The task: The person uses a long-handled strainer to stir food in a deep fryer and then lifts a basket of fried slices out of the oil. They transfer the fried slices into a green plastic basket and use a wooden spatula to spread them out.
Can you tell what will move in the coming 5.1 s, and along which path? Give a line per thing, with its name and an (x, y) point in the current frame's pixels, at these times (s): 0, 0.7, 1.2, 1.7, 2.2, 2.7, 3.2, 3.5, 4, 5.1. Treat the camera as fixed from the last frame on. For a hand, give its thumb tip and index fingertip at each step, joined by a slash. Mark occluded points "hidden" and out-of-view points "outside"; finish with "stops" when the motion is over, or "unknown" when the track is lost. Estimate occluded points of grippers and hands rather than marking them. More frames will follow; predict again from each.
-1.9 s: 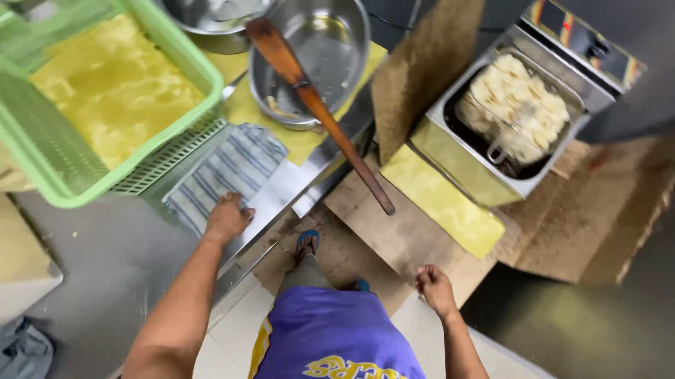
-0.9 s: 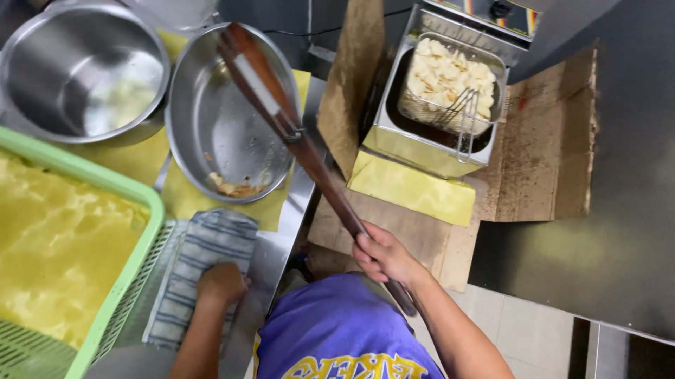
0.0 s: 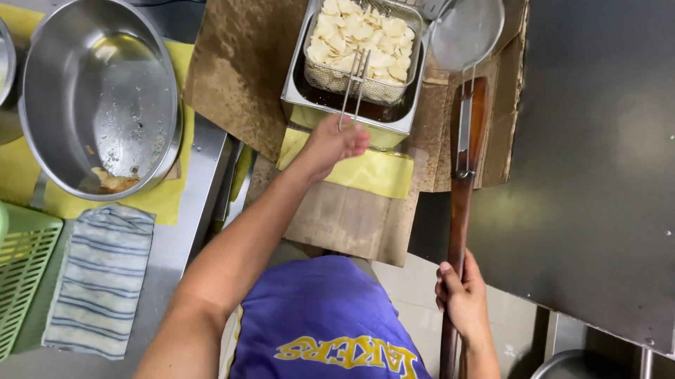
mesh strainer with long wooden handle: (462, 174) (420, 193) (425, 119) (413, 114) (406, 123) (408, 118) (390, 115) (399, 123) (389, 113) (439, 185)
right hand: (444, 265)/(447, 246) (428, 291)/(429, 259) (450, 202)/(458, 173) (466, 159)/(464, 154) (477, 173)/(456, 166) (454, 164)/(450, 165) (451, 148)/(447, 151) (460, 171)/(442, 164) (444, 153)/(440, 164) (461, 284)/(460, 253)

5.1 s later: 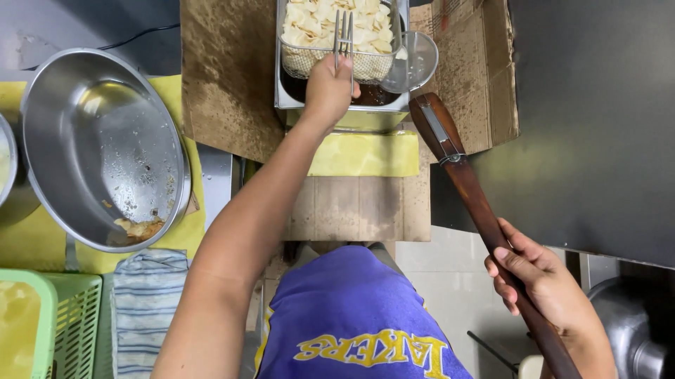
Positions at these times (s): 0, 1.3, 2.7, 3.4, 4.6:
mesh strainer with long wooden handle: (454, 160) (446, 137) (444, 141) (419, 159) (420, 161)
wire fryer basket of fried slices: (339, 32) (337, 27) (336, 6) (327, 14) (344, 0)
left hand: (347, 59)/(353, 73) (349, 73)/(360, 86) (344, 113)/(347, 134) (340, 108)/(341, 128) (354, 108)/(355, 129)
right hand: (499, 253)/(490, 222) (453, 246)/(459, 216) (450, 235)/(451, 208) (431, 241)/(434, 221) (430, 240)/(431, 216)

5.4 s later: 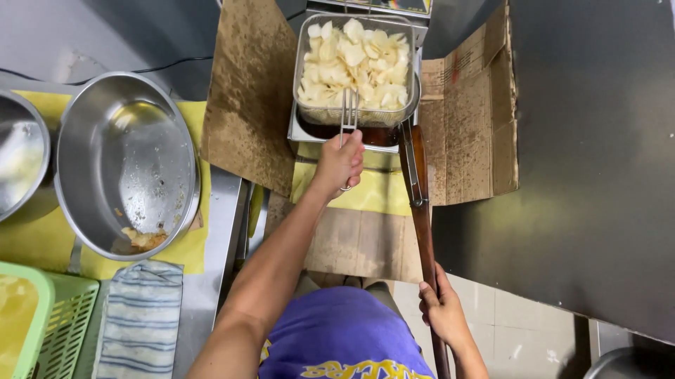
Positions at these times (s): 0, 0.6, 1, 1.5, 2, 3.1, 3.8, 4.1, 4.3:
wire fryer basket of fried slices: (355, 68) (354, 65) (347, 65) (342, 68) (343, 77) (355, 62) (344, 61) (380, 48) (347, 55)
left hand: (361, 132)/(359, 150) (358, 139)/(356, 158) (352, 135)/(348, 152) (354, 134)/(352, 153) (356, 133)/(355, 151) (353, 153)/(348, 171) (357, 155)/(337, 170) (362, 121)/(341, 138) (359, 147)/(340, 161)

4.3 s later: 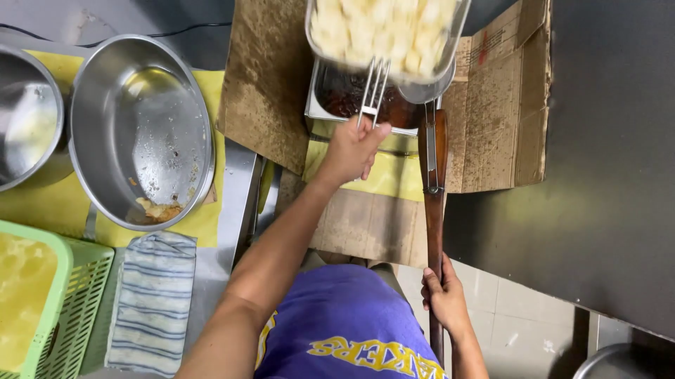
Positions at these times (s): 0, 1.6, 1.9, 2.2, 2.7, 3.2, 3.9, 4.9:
mesh strainer with long wooden handle: (433, 189) hidden hidden hidden (406, 173) (466, 158) (454, 127) (427, 103)
wire fryer basket of fried slices: (385, 23) outside outside outside outside (16, 107) stops
left hand: (388, 126)/(367, 140) (83, 166)/(84, 184) outside/(3, 172) (7, 159)/(19, 172) (70, 173)/(29, 173) (250, 221)/(251, 208) (224, 241)/(226, 247) (283, 249)/(280, 253)

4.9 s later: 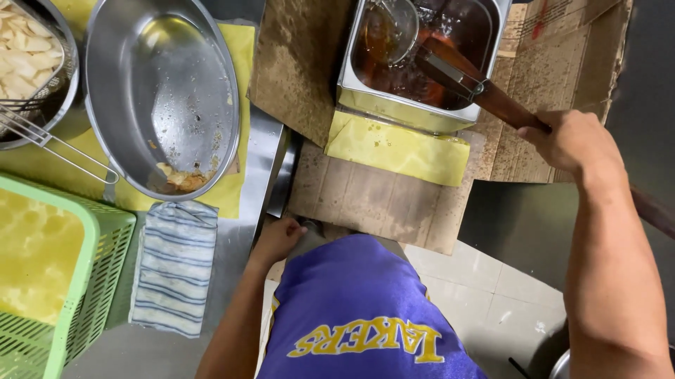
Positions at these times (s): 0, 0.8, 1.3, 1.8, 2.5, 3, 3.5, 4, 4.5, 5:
mesh strainer with long wooden handle: (481, 89) (544, 92) (479, 105) (468, 111) (544, 105) (523, 102) (485, 113) (543, 106) (542, 83) (485, 111)
left hand: (305, 228)/(300, 231) (314, 224)/(309, 228) (303, 233)/(300, 237) (304, 234)/(301, 238) (290, 222)/(291, 223) (205, 215)/(204, 228) (211, 213)/(205, 227) stops
right hand: (523, 130)/(531, 133) (581, 151)/(601, 140) (530, 137)/(536, 124) (479, 127)/(505, 143) (561, 141)/(590, 145) (543, 124)/(594, 132) (507, 133)/(528, 125) (565, 137)/(593, 134) (579, 97)/(619, 106) (504, 129)/(525, 128)

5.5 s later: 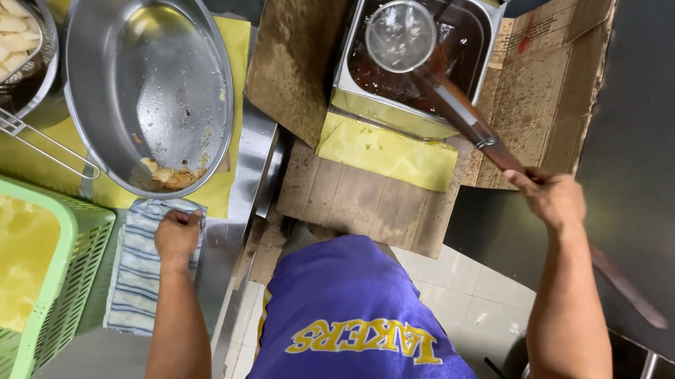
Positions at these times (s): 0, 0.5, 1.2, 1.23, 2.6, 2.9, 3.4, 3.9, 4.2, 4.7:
mesh strainer with long wooden handle: (487, 143) (513, 112) (481, 130) (480, 130) (474, 125) (453, 161) (446, 177) (500, 147) (500, 117) (462, 127)
left hand: (197, 212)/(188, 226) (197, 212)/(188, 225) (198, 211)/(189, 225) (198, 211)/(189, 225) (198, 212)/(189, 225) (200, 215)/(191, 224) (201, 215)/(194, 220) (208, 209)/(207, 209) (203, 216)/(207, 219) (199, 217)/(202, 216)
right hand: (507, 172)/(522, 171) (525, 139)/(551, 151) (504, 152)/(521, 147) (503, 154)/(520, 150) (494, 148)/(511, 139) (465, 192)/(472, 202) (444, 213)/(441, 218) (509, 183)/(522, 180) (528, 140)/(533, 144) (490, 150)/(487, 143)

